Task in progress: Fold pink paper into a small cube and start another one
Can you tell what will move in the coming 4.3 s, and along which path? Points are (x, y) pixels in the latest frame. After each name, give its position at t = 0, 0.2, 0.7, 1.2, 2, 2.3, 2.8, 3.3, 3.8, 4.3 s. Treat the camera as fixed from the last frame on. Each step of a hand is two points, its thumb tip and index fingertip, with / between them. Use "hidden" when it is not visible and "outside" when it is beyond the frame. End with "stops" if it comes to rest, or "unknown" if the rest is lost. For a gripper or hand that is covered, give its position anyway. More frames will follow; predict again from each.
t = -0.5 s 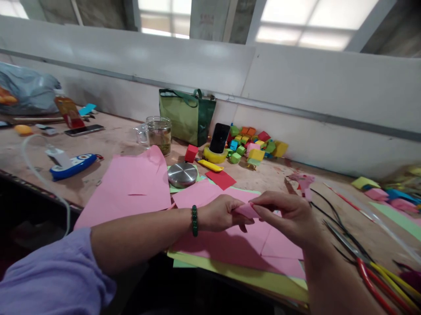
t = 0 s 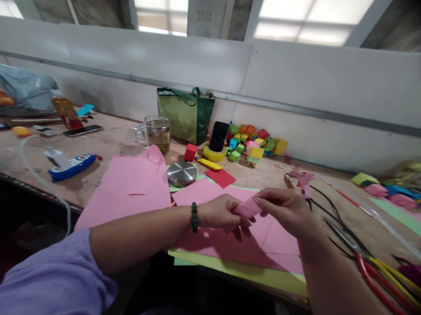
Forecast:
small folded pink paper: (247, 208) (246, 208) (244, 205) (244, 200) (236, 208) (234, 203) (244, 193) (237, 207) (234, 199) (240, 196)
left hand: (253, 228)/(253, 225) (256, 227)/(253, 229) (255, 221)/(252, 224) (255, 211)/(246, 211) (249, 194)/(232, 204) (248, 188)/(233, 202) (244, 202)/(238, 208) (248, 204)/(239, 216) (245, 202)/(234, 212) (236, 192)/(229, 201)
right hand: (253, 199)/(254, 207) (251, 199)/(253, 197) (250, 205)/(258, 205) (249, 201)/(260, 202) (248, 195)/(261, 194) (247, 194)/(260, 194) (249, 187)/(251, 181) (242, 199)/(242, 205) (241, 193)/(241, 194) (247, 188)/(251, 191)

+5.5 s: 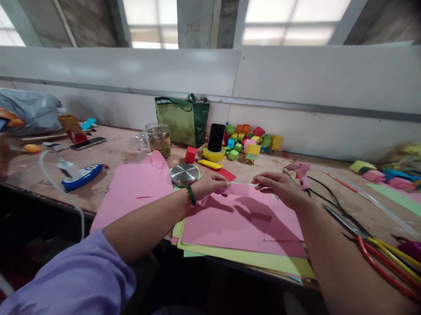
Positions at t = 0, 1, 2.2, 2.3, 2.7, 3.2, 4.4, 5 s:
left hand: (236, 185)/(227, 191) (241, 188)/(233, 197) (239, 185)/(230, 190) (235, 178)/(229, 184) (242, 186)/(224, 192) (242, 193)/(228, 199) (238, 190)/(228, 197) (241, 197)/(227, 201)
right hand: (254, 180)/(251, 185) (243, 186)/(247, 189) (254, 185)/(256, 191) (256, 183)/(258, 188) (245, 192)/(248, 198) (236, 192)/(238, 199) (248, 192)/(247, 182) (238, 189)/(240, 197)

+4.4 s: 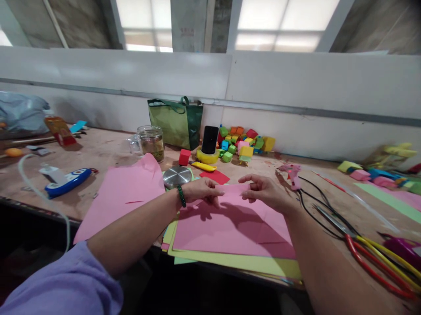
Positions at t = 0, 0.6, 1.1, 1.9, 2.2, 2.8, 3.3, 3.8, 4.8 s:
small folded pink paper: (232, 190) (231, 198) (232, 195) (233, 191) (230, 198) (230, 197) (229, 195) (225, 200) (241, 198)
left hand: (230, 193)/(221, 199) (233, 199)/(220, 204) (226, 196)/(220, 200) (227, 197)/(221, 200) (230, 201)/(226, 202) (234, 192)/(231, 181) (235, 188)/(234, 194) (235, 190)/(227, 193) (231, 189)/(234, 185)
right hand: (240, 194)/(239, 184) (231, 191)/(233, 200) (242, 187)/(246, 195) (243, 194)/(237, 182) (233, 201)/(226, 191) (242, 186)/(237, 176) (235, 186)/(234, 175) (231, 192)/(231, 179) (235, 188)/(241, 190)

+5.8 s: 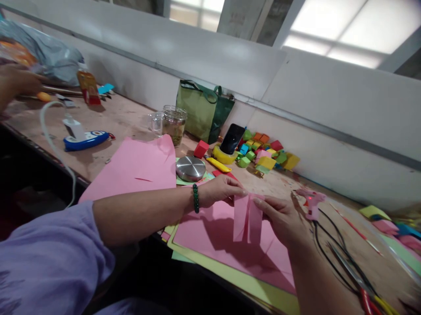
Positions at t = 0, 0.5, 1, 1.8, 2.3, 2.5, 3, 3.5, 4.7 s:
small folded pink paper: (248, 217) (247, 218) (255, 214) (259, 210) (256, 205) (257, 210) (260, 212) (249, 220) (244, 218)
left hand: (248, 193)/(246, 198) (251, 194)/(248, 198) (255, 191)/(255, 195) (261, 221)/(256, 211) (261, 227)/(257, 216) (261, 237)/(253, 224) (264, 239)/(259, 232) (260, 213)/(241, 223) (258, 208)/(242, 211)
right hand: (254, 200)/(252, 211) (253, 201)/(251, 210) (254, 198)/(258, 211) (261, 201)/(258, 205) (251, 209)/(254, 200) (249, 215)/(255, 199) (263, 213)/(257, 203) (262, 201)/(262, 220) (256, 199)/(253, 206)

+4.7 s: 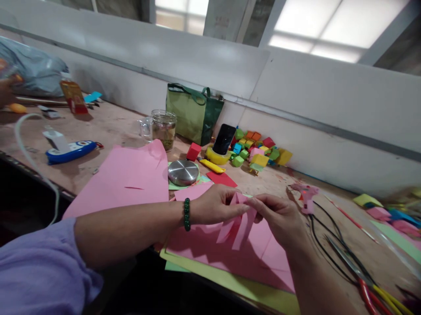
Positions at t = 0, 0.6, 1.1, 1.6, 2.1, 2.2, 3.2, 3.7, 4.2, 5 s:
small folded pink paper: (239, 219) (223, 221) (224, 211) (226, 213) (227, 211) (227, 210) (220, 210) (220, 210) (225, 211) (235, 192)
left hand: (250, 208)/(235, 213) (229, 213)/(231, 202) (232, 287)/(231, 237) (221, 312)/(225, 248) (223, 301)/(222, 247) (222, 302)/(222, 247) outside/(225, 251) outside/(227, 251) (228, 261)/(221, 233) (234, 195)/(234, 195)
right hand: (248, 199)/(247, 206) (234, 208)/(241, 220) (232, 208)/(243, 220) (235, 208)/(239, 212) (238, 222)/(240, 210) (239, 217)/(242, 209) (237, 216)/(240, 204) (237, 219)/(239, 202) (230, 216)/(233, 210) (244, 196)/(240, 195)

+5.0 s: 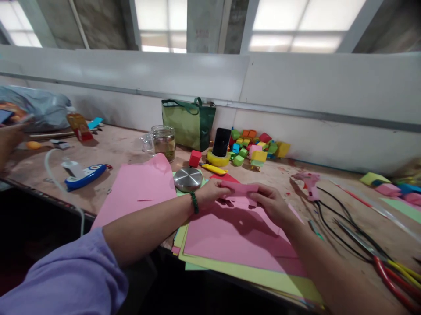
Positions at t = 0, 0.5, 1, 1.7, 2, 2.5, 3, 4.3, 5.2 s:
small folded pink paper: (239, 190) (245, 200) (242, 207) (245, 207) (243, 210) (241, 208) (236, 210) (251, 200) (239, 193)
left hand: (238, 193)/(238, 193) (237, 195)/(236, 201) (247, 215)/(249, 218) (252, 213)/(249, 219) (252, 211)/(247, 215) (242, 216)/(250, 211) (247, 191)/(252, 218) (248, 193)/(246, 189) (247, 196)/(240, 192)
right hand: (248, 193)/(244, 192) (260, 193)/(247, 186) (248, 199)/(250, 206) (246, 204)/(249, 209) (245, 206)/(247, 210) (252, 194)/(247, 193) (250, 196)/(255, 209) (259, 214)/(264, 219) (238, 203)/(244, 213)

